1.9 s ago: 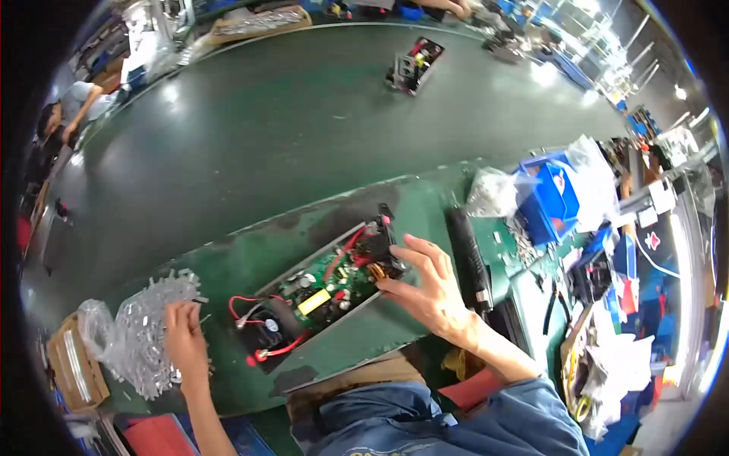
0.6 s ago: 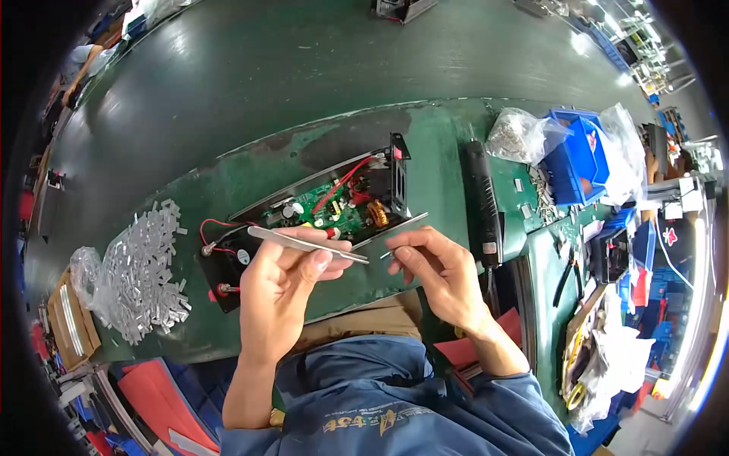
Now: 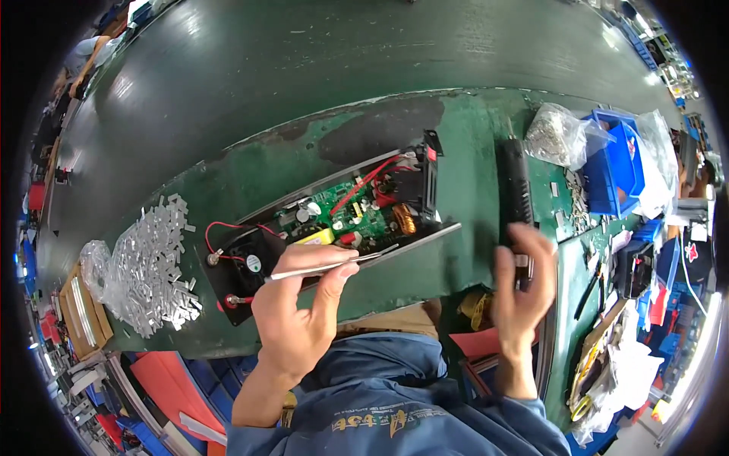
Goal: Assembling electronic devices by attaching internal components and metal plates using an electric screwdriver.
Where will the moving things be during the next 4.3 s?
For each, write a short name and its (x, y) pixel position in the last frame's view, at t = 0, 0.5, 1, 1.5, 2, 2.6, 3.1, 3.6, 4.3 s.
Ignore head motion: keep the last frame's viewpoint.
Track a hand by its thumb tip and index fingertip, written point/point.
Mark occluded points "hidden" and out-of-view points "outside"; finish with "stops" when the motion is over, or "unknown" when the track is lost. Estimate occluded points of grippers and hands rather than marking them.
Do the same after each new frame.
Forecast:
black electric screwdriver: (518, 205) (467, 307) (422, 328) (423, 328) (426, 336) (422, 330) (422, 335) stops
metal tweezers: (325, 267) (332, 267) (343, 255) (349, 262) (351, 259) (354, 264) (354, 267) (356, 267) (394, 293)
left hand: (342, 268)/(337, 254) (341, 259)/(342, 253) (361, 254)/(357, 243) (369, 256)/(367, 242) (363, 252)/(356, 249) (369, 259)/(367, 243) (365, 261)/(365, 248) (366, 262)/(367, 248) (366, 280)/(374, 252)
right hand: (494, 255)/(505, 230) (446, 351)/(467, 324) (456, 356)/(428, 346) (455, 350)/(428, 346) (461, 355)/(429, 351) (455, 351)/(427, 343) (461, 339)/(410, 350) (431, 371)/(412, 355) (459, 353)/(420, 357)

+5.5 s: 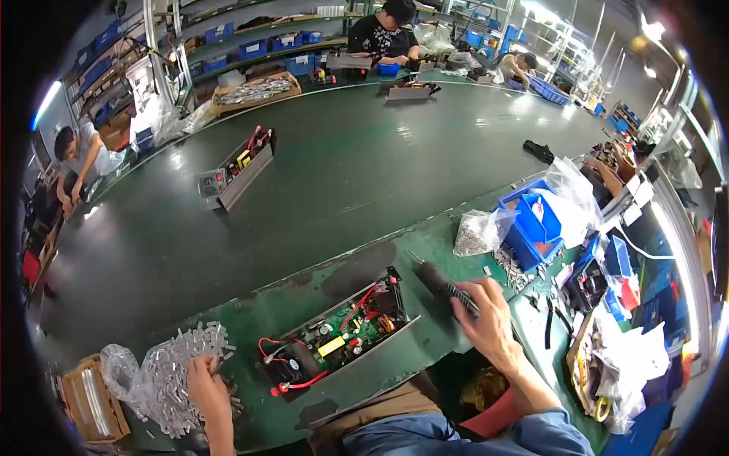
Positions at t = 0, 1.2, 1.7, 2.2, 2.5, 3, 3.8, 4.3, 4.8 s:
black electric screwdriver: (447, 291) (448, 297) (448, 297) (448, 297) (448, 297) (448, 290) (414, 414) (409, 410) (406, 410)
metal tweezers: hidden (311, 402) (327, 365) (338, 341) (337, 346) (346, 359) stops
small metal plate: hidden hidden (379, 361) (384, 351) (379, 350) (363, 339) stops
left hand: (211, 367)/(203, 359) (313, 390)/(310, 389) (322, 352)/(337, 356) (344, 345)/(342, 336) (348, 349)/(343, 341) (354, 358)/(349, 346) stops
right hand: (454, 305)/(458, 287) (340, 391)/(329, 376) (384, 366)/(376, 354) (393, 353)/(382, 344) (386, 354)/(377, 344) (464, 313)/(469, 288) (432, 422)/(423, 421) (439, 412)/(420, 421) (438, 414)/(414, 420)

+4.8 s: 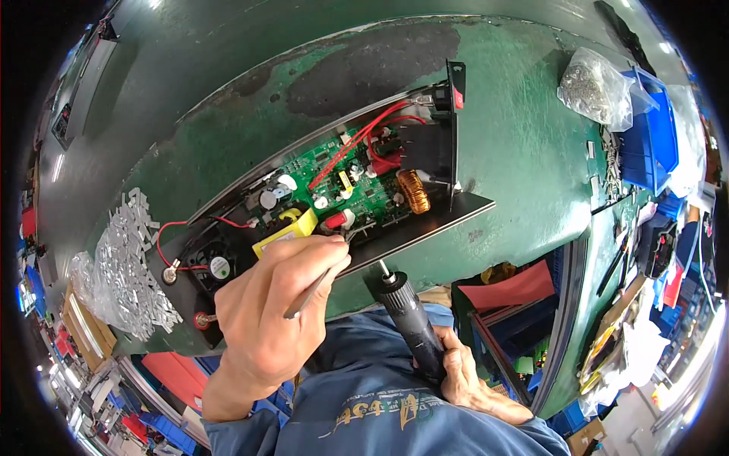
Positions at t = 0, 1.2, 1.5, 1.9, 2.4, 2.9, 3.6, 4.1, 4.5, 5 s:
open power inverter with green circuit board: (328, 199) (326, 199) (325, 195) (327, 194) (325, 201) (333, 200) (312, 196) (327, 194) (425, 194) (397, 182)
black electric screwdriver: (412, 323) (415, 328) (417, 331) (414, 329) (419, 329) (393, 325) (485, 254) (530, 161) (537, 173) (537, 173)
metal tweezers: (313, 287) (362, 278) (369, 296) (372, 294) (369, 299) (351, 223) (325, 106) (311, 136) (235, 301) (226, 300)
left hand: (339, 261)/(332, 245) (342, 282)/(350, 242) (345, 275)/(357, 242) (350, 277)/(365, 239) (336, 281)/(353, 243) (346, 280)/(358, 250) (319, 93)/(283, 105) (300, 116)/(261, 152) (277, 262)/(264, 241) (273, 188)/(271, 155)
right hand: (453, 356)/(418, 330) (428, 368)/(411, 350) (465, 338)/(399, 349) (454, 343)/(406, 346) (459, 347)/(412, 345) (422, 333)/(383, 332) (501, 306)/(494, 277) (545, 247)/(581, 219) (455, 300)/(459, 285) (480, 245)/(465, 216)

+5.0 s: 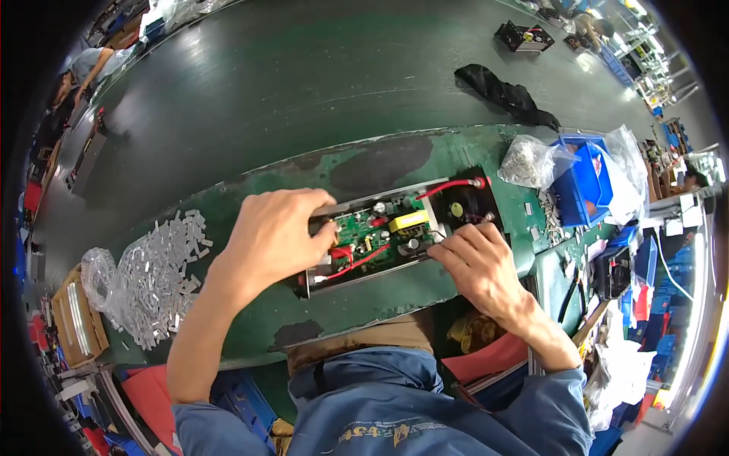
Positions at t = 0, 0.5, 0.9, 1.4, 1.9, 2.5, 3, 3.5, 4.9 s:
open power inverter with green circuit board: (393, 234) (376, 250) (379, 239) (383, 233) stops
open power inverter with green circuit board: (525, 38) (525, 38) (525, 38) (525, 38) (525, 38) (525, 38) (525, 38) (525, 38) (463, 41)
metal tweezers: (280, 288) (263, 300) hidden hidden hidden hidden hidden hidden (196, 297)
black cloth sleeve: (505, 95) (505, 95) (505, 95) (505, 95) (480, 68) (452, 102) (650, 129) (644, 172) hidden
left hand: (324, 224)/(322, 207) (285, 297)/(264, 273) (312, 312)/(271, 264) (191, 296)/(183, 290) (197, 281)/(189, 279) (196, 277)/(186, 276) (195, 280)/(187, 281) (202, 277)/(190, 277) (195, 292)/(192, 281)
right hand: (446, 271)/(434, 250) (444, 279)/(414, 255) (451, 261)/(439, 241) (497, 145)/(497, 136) (502, 67)/(500, 67) (456, 101)/(450, 87) (647, 157)/(656, 147) (604, 123)/(605, 128) (470, 66)/(470, 51)

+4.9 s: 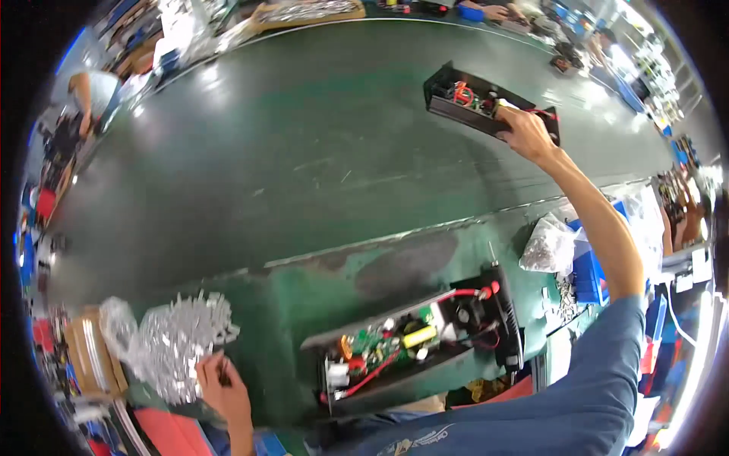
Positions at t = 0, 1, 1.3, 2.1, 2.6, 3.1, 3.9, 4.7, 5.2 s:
open power inverter with green circuit board: (487, 106) (317, 278) (337, 272) stops
black electric screwdriver: (505, 317) (505, 317) (505, 317) (505, 317) (505, 317) (506, 314) (433, 420) (434, 416) (445, 415)
metal tweezers: (222, 370) (226, 344) outside (379, 386) (387, 380) (389, 392) (389, 391) (391, 385) (403, 388)
small metal plate: hidden hidden (347, 431) (428, 378) (434, 381) (426, 362) stops
left hand: (221, 366)/(218, 357) (222, 342)/(218, 333) (323, 425)/(318, 424) (393, 387)/(388, 367) (401, 388)/(397, 372) (405, 381)/(402, 375) (401, 376)/(405, 366) (403, 375)/(407, 364) (411, 386)/(417, 377)
right hand: (494, 137)/(495, 119) (411, 311)/(399, 297) (406, 436)/(403, 425) (436, 381)/(436, 370) (437, 380)/(438, 370) (499, 345)/(522, 319) (454, 439)/(436, 429) (462, 431)/(432, 428) (443, 443)/(438, 431)

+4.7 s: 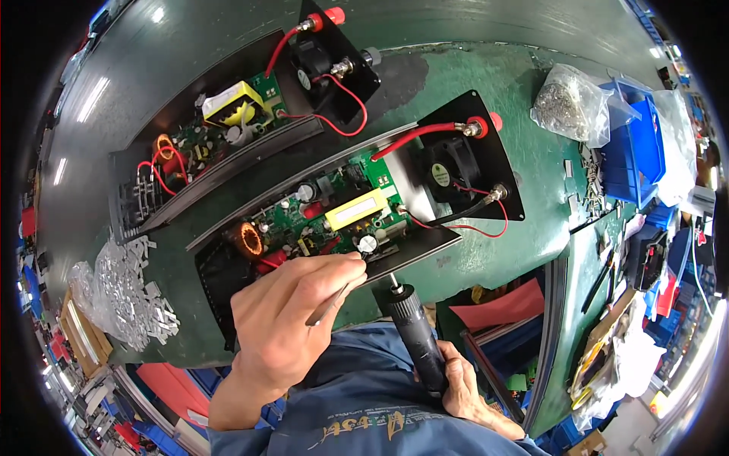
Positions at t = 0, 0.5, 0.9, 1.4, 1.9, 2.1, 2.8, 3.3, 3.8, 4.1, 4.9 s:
open power inverter with green circuit board: (351, 217) (351, 217) (356, 220) (351, 218) (357, 269) (400, 447) outside hidden hidden hidden hidden
open power inverter with green circuit board: (237, 125) (237, 125) (237, 125) (237, 125) (237, 125) (237, 125) (237, 125) (222, 128) (291, 230) (287, 238) (347, 202)
black electric screwdriver: (417, 336) (431, 337) (419, 336) (416, 340) (448, 358) (441, 379) (457, 346) (470, 318) (529, 247) (523, 192) (512, 185)
metal tweezers: (328, 302) (353, 305) (371, 306) (379, 331) (386, 408) (389, 440) (244, 169) (223, 78) (284, 166) (286, 150) (285, 199)
left hand: (352, 282)/(350, 265) (357, 307)/(363, 291) (352, 293)/(358, 265) (347, 295)/(357, 269) (358, 318)/(355, 308) (354, 390)/(361, 383) outside (218, 93)/(211, 96) (258, 181)/(262, 170) (287, 166)/(272, 166) (270, 207)/(266, 189)
right hand: (454, 362)/(418, 350) (430, 375)/(426, 355) (429, 373)/(419, 359) (450, 357)/(409, 353) (468, 376)/(436, 362) (463, 393)/(434, 370) (465, 377)/(459, 342) (493, 344)/(456, 323) (542, 274)/(518, 263) (529, 236)/(538, 205) (447, 305)/(451, 282)

